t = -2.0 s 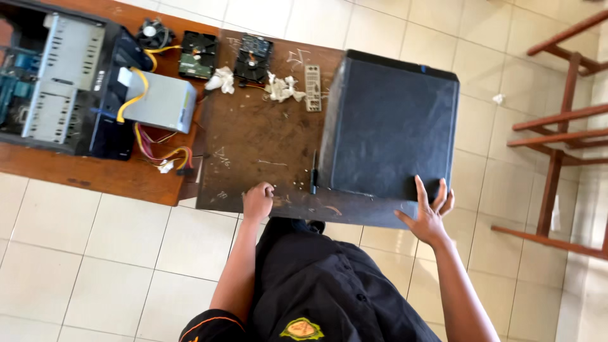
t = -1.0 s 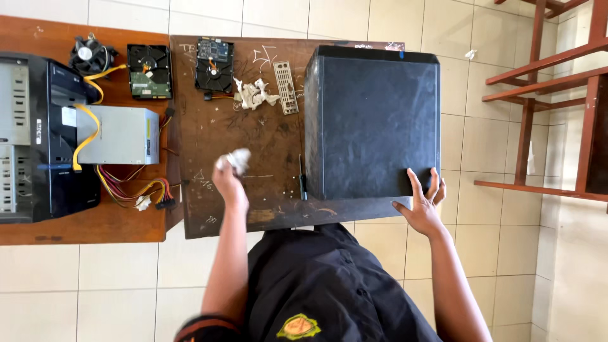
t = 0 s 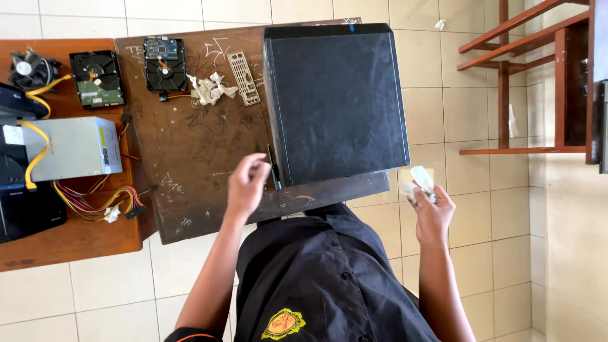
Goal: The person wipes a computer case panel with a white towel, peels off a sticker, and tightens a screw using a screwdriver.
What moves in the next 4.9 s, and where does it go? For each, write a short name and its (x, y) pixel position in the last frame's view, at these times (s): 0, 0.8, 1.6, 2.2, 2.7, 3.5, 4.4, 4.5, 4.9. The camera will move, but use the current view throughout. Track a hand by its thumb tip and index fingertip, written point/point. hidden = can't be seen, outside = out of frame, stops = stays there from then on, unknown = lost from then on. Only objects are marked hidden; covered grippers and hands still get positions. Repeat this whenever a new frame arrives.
small crumpled white wiping tissue: (420, 182) (294, 166) (281, 153) (271, 68) (292, 174) (347, 169) (410, 137) (404, 111) (388, 38)
left hand: (269, 167)/(263, 156) (261, 197)/(255, 183) (289, 183)/(276, 153) (285, 183)/(275, 154) (280, 163)/(281, 151) (299, 167)/(279, 151) (295, 164)/(278, 154) (292, 153)/(277, 154) (296, 149)/(280, 154)
right hand: (415, 187)/(420, 182) (313, 167)/(301, 174) (289, 149)/(290, 155) (273, 72)/(279, 77) (294, 181)/(293, 182) (343, 173)/(342, 176) (410, 138)/(409, 145) (408, 111)/(407, 119) (396, 41)/(397, 45)

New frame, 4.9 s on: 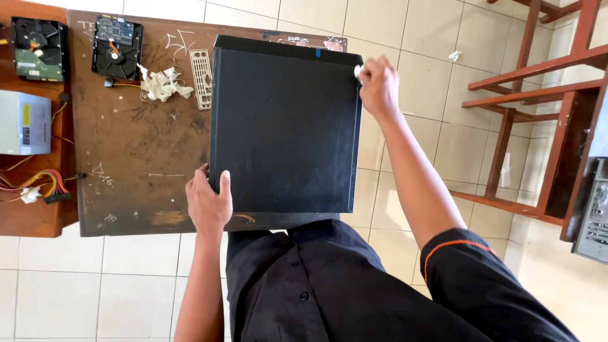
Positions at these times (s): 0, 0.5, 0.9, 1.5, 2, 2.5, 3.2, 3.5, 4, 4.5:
small crumpled white wiping tissue: (359, 71) (351, 67) (345, 116) (327, 59) (289, 54) (222, 43) (228, 142) (216, 99) (230, 86) (247, 218)
left hand: (225, 173)/(211, 173) (227, 172)/(215, 178) (226, 170)/(215, 175) (223, 169)/(212, 183) (223, 170)/(213, 179) (223, 169)/(208, 168) (214, 170)/(215, 174) (211, 172)/(213, 176) (206, 173)/(211, 180) (201, 169)/(209, 178)
right hand: (369, 76)/(368, 81) (351, 65)/(356, 69) (347, 115)/(352, 123) (340, 61)/(333, 66) (301, 61)/(293, 59) (234, 43)/(230, 49) (232, 139)/(239, 143) (223, 97)/(232, 103) (236, 93)/(242, 97) (248, 214)/(253, 217)

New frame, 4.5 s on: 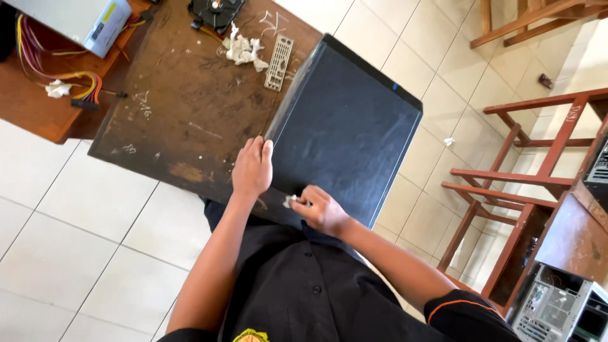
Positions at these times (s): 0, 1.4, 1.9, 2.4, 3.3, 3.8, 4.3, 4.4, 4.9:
small crumpled white wiping tissue: (291, 201) (355, 61) (351, 148) (323, 194) (373, 170) (410, 121) (402, 148) (413, 144) (365, 215)
left hand: (269, 141)/(266, 152) (270, 144)/(264, 156) (273, 140)/(268, 153) (274, 138)/(267, 148) (272, 142)/(265, 155) (276, 141)/(269, 153) (274, 139)/(264, 144) (271, 141)/(263, 145) (290, 147)/(296, 120)
right hand: (295, 198)/(296, 203) (358, 66)/(359, 72) (354, 150)/(361, 160) (330, 191)/(323, 196) (383, 171)/(378, 177) (411, 127)/(408, 134) (403, 153)/(403, 160) (411, 149)/(413, 153) (362, 215)/(368, 219)

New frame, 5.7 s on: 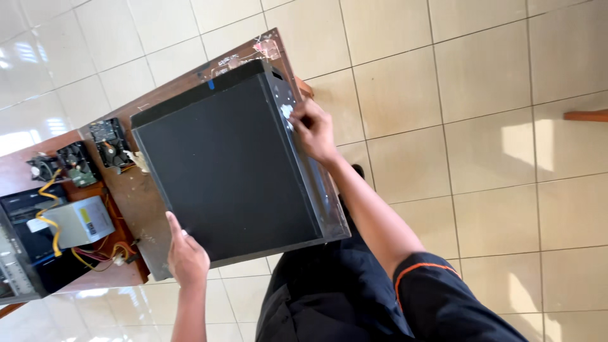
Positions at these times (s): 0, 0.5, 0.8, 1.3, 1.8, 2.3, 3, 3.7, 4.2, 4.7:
small crumpled white wiping tissue: (288, 113) (280, 84) (292, 106) (290, 87) (301, 113) (299, 132) (331, 214) (326, 183) (332, 194) (307, 127)
right hand: (288, 114)/(293, 120) (283, 85)/(287, 90) (298, 106)/(297, 108) (295, 94)/(295, 96) (310, 123)/(309, 125) (306, 142)/(308, 150) (332, 213)/(336, 219) (328, 187)/(328, 190) (333, 196)/(334, 199) (313, 133)/(307, 128)

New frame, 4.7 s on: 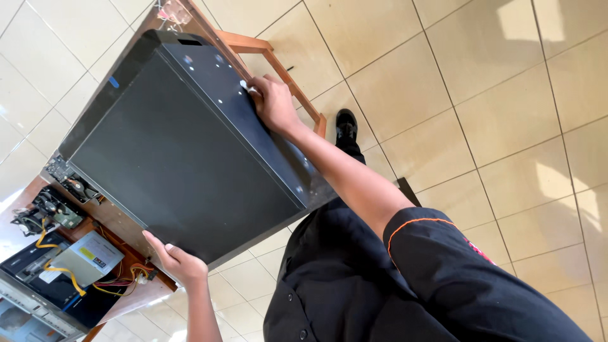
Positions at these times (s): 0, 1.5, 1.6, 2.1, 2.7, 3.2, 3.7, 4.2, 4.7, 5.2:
small crumpled white wiping tissue: (246, 86) (259, 191) (274, 205) (286, 209) (237, 250) (246, 243) (253, 247) (212, 267) (265, 251) (241, 263)
left hand: (166, 249)/(145, 235) (152, 259)/(131, 241) (156, 256)/(130, 242) (207, 277)/(171, 241) (187, 264)/(178, 233) (187, 263)/(180, 231) (177, 269)/(180, 250) (187, 277)/(185, 259) (185, 280)/(184, 260) (190, 274)/(189, 258)
right hand: (257, 92)/(247, 88) (267, 189)/(261, 191) (282, 207)/(275, 208) (285, 208)/(290, 209) (248, 245)/(243, 252) (247, 242)/(250, 241) (253, 247)/(255, 243) (220, 265)/(211, 268) (269, 251)/(262, 247) (241, 265)/(242, 264)

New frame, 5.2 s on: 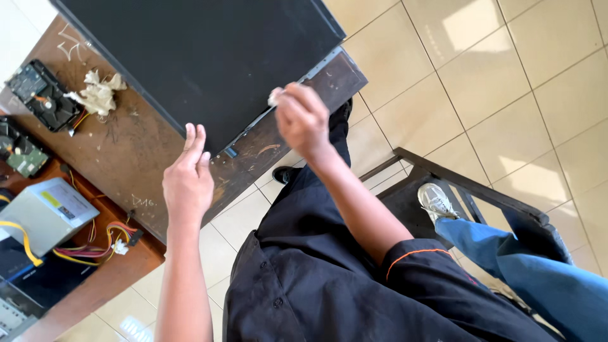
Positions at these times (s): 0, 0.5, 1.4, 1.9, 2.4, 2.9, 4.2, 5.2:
small crumpled white wiping tissue: (275, 97) (339, 57) (338, 62) (337, 58) (326, 69) (310, 83) stops
right hand: (276, 97)/(276, 102) (345, 56)/(341, 55) (342, 62)/(345, 59) (340, 57)/(346, 55) (324, 73)/(332, 68) (311, 78)/(318, 74) (314, 79)/(321, 73) (320, 81)/(323, 74)

